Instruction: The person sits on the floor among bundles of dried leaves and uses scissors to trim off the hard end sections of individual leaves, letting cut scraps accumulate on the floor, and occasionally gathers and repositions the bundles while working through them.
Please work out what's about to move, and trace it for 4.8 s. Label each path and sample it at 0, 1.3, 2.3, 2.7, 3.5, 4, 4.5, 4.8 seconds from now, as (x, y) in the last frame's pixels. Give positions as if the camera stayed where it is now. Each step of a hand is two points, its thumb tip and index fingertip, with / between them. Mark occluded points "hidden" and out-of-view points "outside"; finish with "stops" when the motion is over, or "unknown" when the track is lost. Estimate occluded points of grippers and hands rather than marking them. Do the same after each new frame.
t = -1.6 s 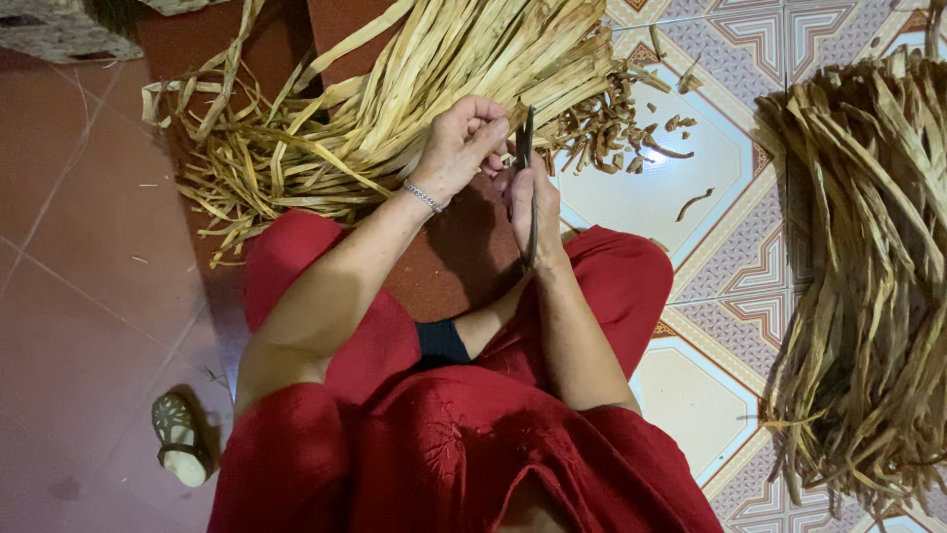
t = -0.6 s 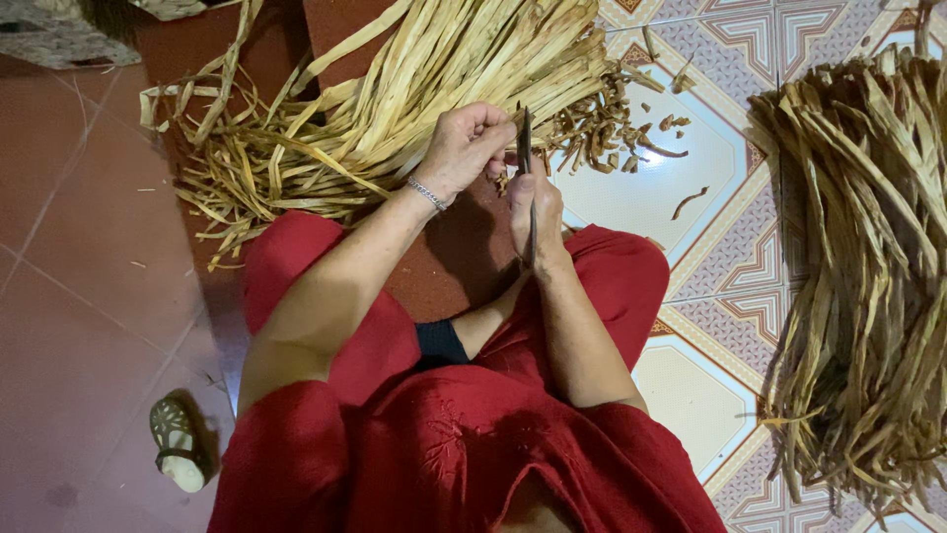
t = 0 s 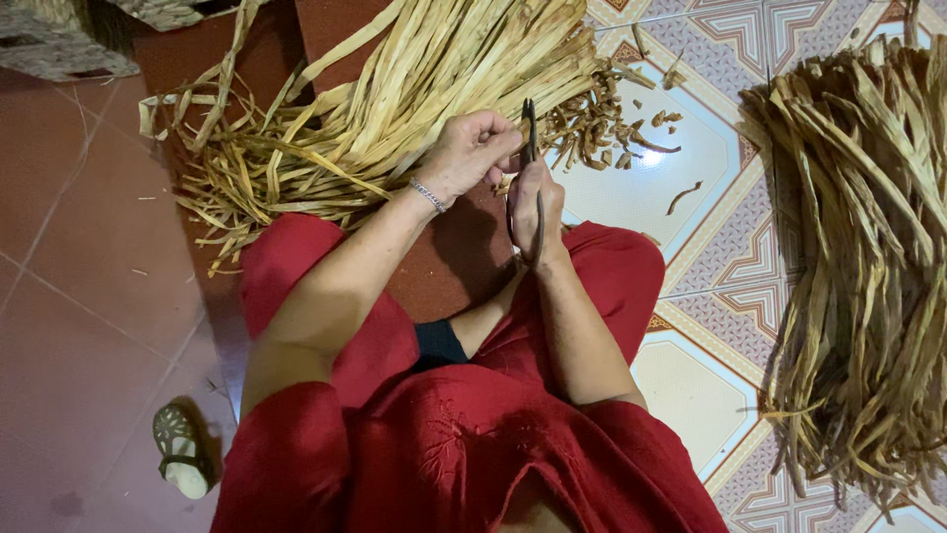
large black metal scissors: (530, 163) (612, 149) (523, 161) (522, 167) (527, 166) (529, 166) (606, 158) (591, 151)
handful of long dried leaves: (503, 139) (491, 171) (467, 141) (469, 149) (477, 153) (477, 158) (401, 95) (456, 95)
left hand: (517, 141)/(515, 149) (502, 168)/(497, 154) (499, 116)/(498, 112) (503, 126)/(488, 139) (513, 140)/(503, 147) (514, 159)/(502, 165) (433, 62)/(427, 53) (479, 89)/(476, 70)
right hand: (542, 163)/(515, 167) (577, 130)/(596, 121) (532, 161)/(506, 147) (523, 168)/(504, 157) (532, 169)/(510, 175) (540, 171)/(512, 176) (625, 134)/(580, 136) (582, 134)/(564, 137)

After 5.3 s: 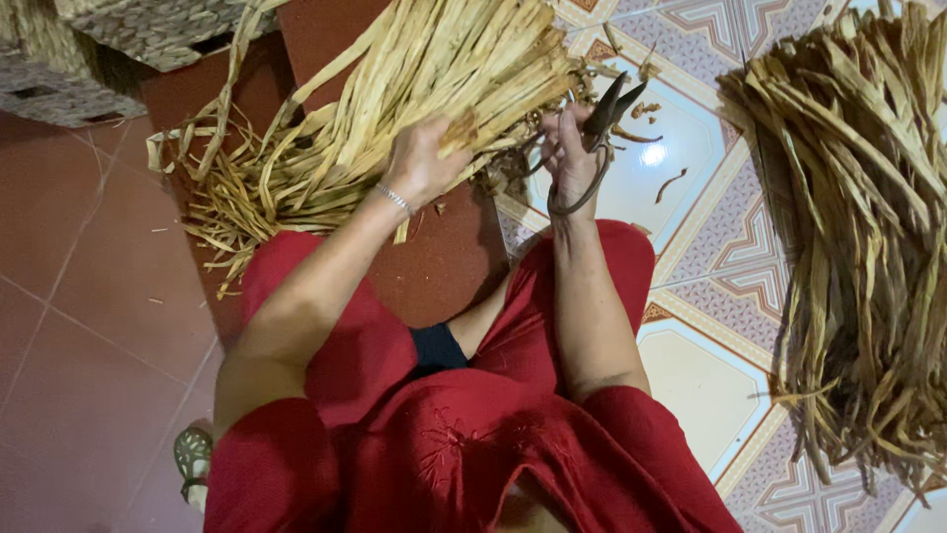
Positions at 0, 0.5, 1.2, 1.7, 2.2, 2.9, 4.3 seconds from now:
large black metal scissors: (590, 136) (576, 135) (544, 140) (542, 140) (526, 148) (497, 160) (510, 154)
handful of long dried leaves: (441, 151) (457, 161) (468, 162) (467, 159) (447, 148) (445, 152) (453, 156)
left hand: (470, 152)/(460, 141) (490, 154)/(470, 162) (497, 157)/(496, 145) (495, 155)/(491, 148) (477, 129)/(471, 120) (472, 132)/(469, 128) (480, 139)/(477, 141)
right hand: (566, 117)/(566, 113) (541, 131)/(556, 112) (515, 145)/(519, 127) (512, 143)/(522, 132) (505, 137)/(498, 134) (493, 157)/(484, 157) (526, 146)/(498, 163)

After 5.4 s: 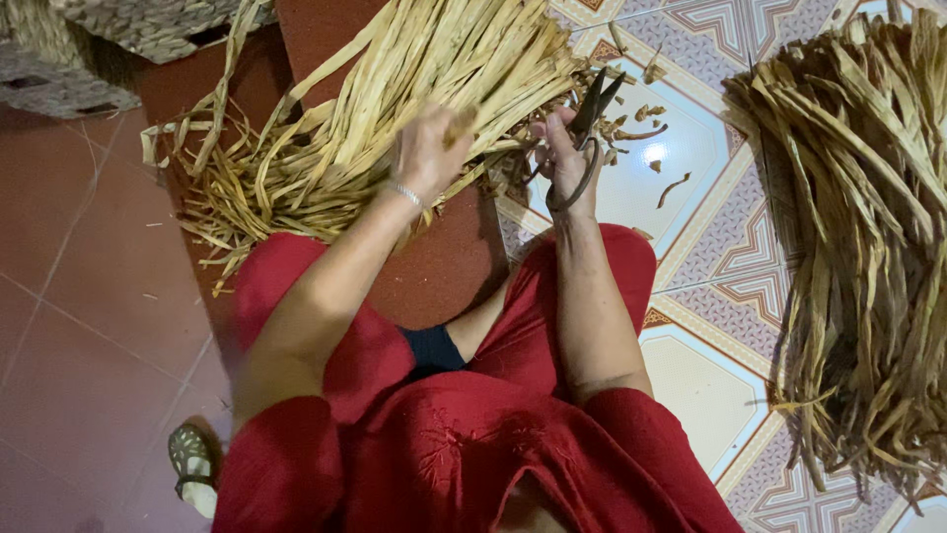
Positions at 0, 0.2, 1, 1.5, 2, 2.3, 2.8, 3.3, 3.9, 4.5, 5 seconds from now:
large black metal scissors: (579, 133) (577, 135) (504, 159) (490, 167) (489, 169) (493, 167) (497, 167) (596, 150) (585, 145) (577, 137) (527, 152)
handful of long dried leaves: (447, 145) (471, 186) (442, 151) (432, 153) (435, 153) (441, 153) (446, 162) (385, 128) (448, 117) (474, 173) (471, 145)
left hand: (468, 135)/(456, 141) (489, 188)/(476, 186) (467, 130)/(466, 127) (463, 130)/(458, 132) (470, 136)/(460, 132) (474, 136)/(466, 130) (481, 149)/(476, 142) (407, 78)/(408, 87) (473, 103)/(463, 100) (499, 170)/(490, 156) (494, 126)/(497, 117)
right hand: (554, 118)/(553, 114) (549, 122)/(554, 112) (474, 170)/(485, 149) (484, 168)/(476, 152) (481, 174)/(481, 150) (488, 172)/(484, 167) (500, 175)/(489, 168) (642, 131)/(583, 132) (571, 122)/(563, 130) (541, 136)/(554, 117) (488, 163)/(501, 142)

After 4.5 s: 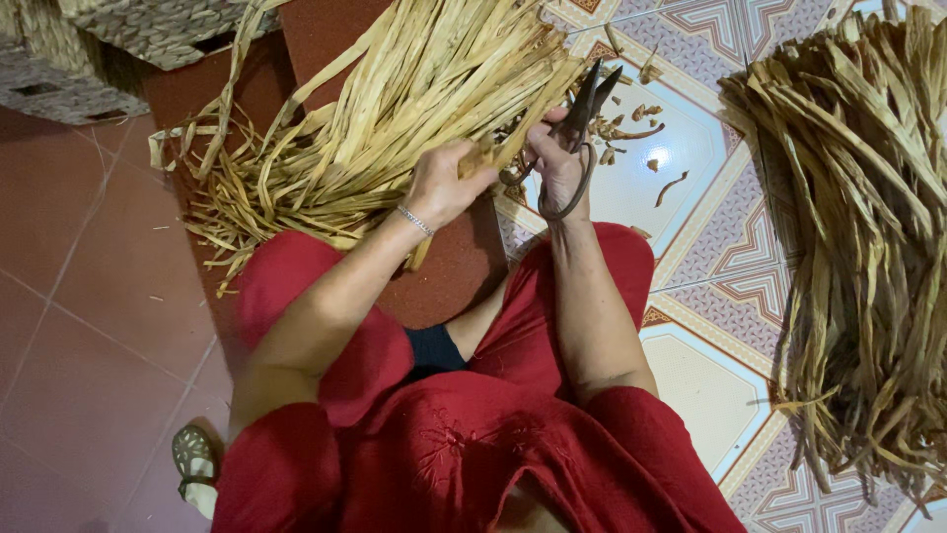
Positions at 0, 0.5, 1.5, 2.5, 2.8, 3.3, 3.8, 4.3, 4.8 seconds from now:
large black metal scissors: (570, 133) (520, 147) (504, 156) (619, 150) (620, 145) (602, 134) (569, 135) (532, 145) (513, 151)
handful of long dried leaves: (469, 169) (465, 141) (452, 141) (482, 143) (500, 140) (482, 167) (488, 144) (461, 133) (461, 141)
left hand: (494, 166)/(485, 152) (487, 122)/(490, 113) (484, 128)/(477, 133) (501, 139)/(500, 130) (518, 140)/(517, 132) (509, 176)/(501, 165) (520, 140)/(510, 133) (489, 111)/(485, 104) (494, 120)/(491, 119)
right hand: (534, 132)/(547, 113) (482, 159)/(495, 139) (502, 159)/(492, 163) (652, 119)/(615, 126) (618, 110)/(609, 122) (569, 123)/(583, 109) (529, 141)/(546, 123) (515, 142)/(513, 129) (505, 148)/(501, 135)

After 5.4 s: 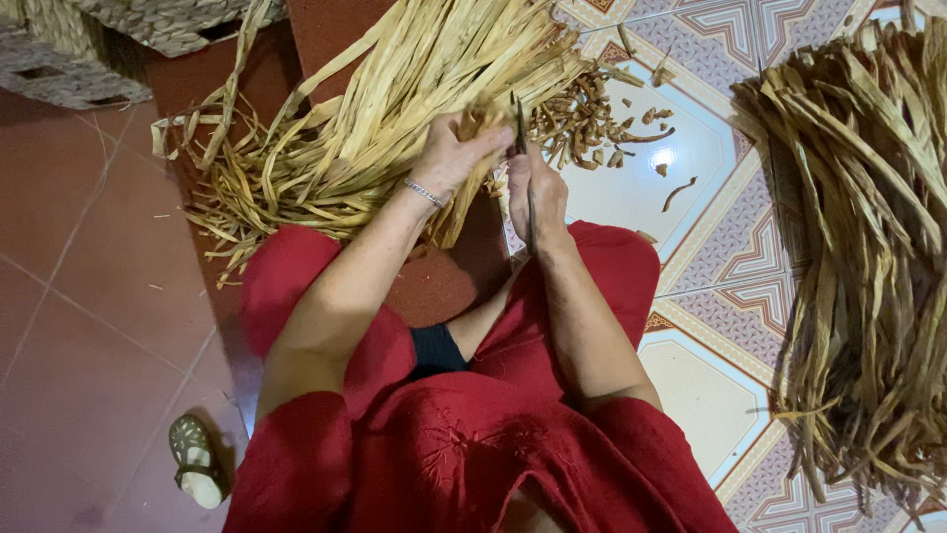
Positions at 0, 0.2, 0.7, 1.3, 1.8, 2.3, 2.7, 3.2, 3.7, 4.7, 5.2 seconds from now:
large black metal scissors: (524, 154) (527, 152) (612, 143) (631, 145) (585, 137) (585, 136) (573, 136) (558, 146) (510, 160) stops
handful of long dried leaves: (472, 145) (476, 145) (465, 150) (505, 148) (462, 136) (432, 97) (475, 163) (457, 139) (447, 144) (460, 146) (459, 147)
left hand: (505, 131)/(500, 134) (509, 132)/(508, 129) (503, 136)/(495, 135) (503, 145)/(508, 136) (493, 110)/(484, 117) (451, 80)/(440, 74) (498, 153)/(489, 152) (486, 118)/(485, 119) (476, 114)/(476, 113) (494, 131)/(488, 132) (491, 137)/(480, 137)
right hand: (520, 155)/(510, 154) (528, 155)/(511, 162) (652, 124)/(594, 129) (642, 117)/(620, 119) (573, 118)/(566, 131) (568, 116)/(567, 128) (557, 116)/(550, 126) (519, 152)/(534, 132) (495, 161)/(489, 147) (514, 163)/(501, 169) (518, 167)/(501, 168)

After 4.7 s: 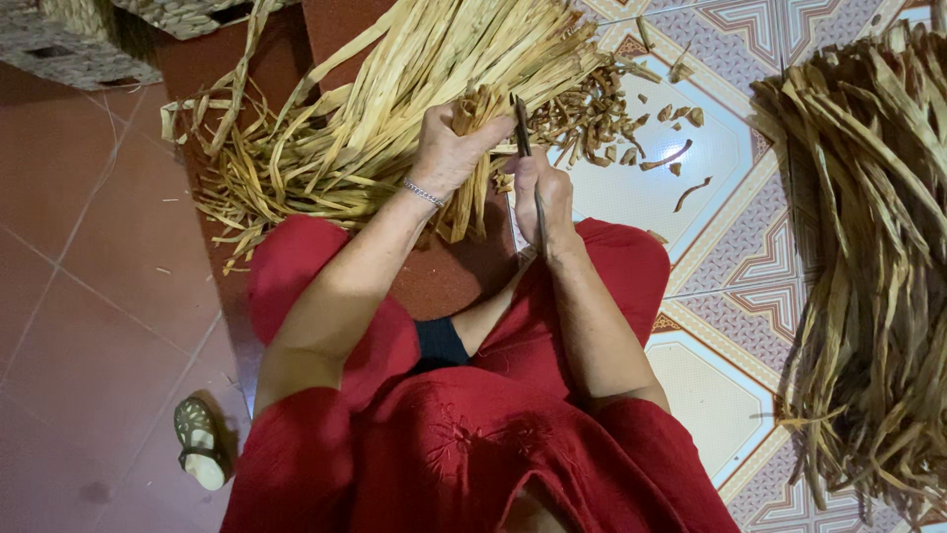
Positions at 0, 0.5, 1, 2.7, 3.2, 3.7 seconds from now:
large black metal scissors: (525, 154) (523, 157) (590, 138) hidden hidden hidden
handful of long dried leaves: (472, 139) (471, 140) (470, 139) (430, 135) (374, 127) (316, 118)
left hand: (507, 125)/(501, 126) (504, 131)/(493, 131) (505, 135)/(502, 121) (273, 173)/(292, 178) (415, 251)/(428, 233) (395, 295)/(557, 166)
right hand: (527, 158)/(513, 163) (531, 163)/(513, 163) (582, 121)/(558, 134) unknown

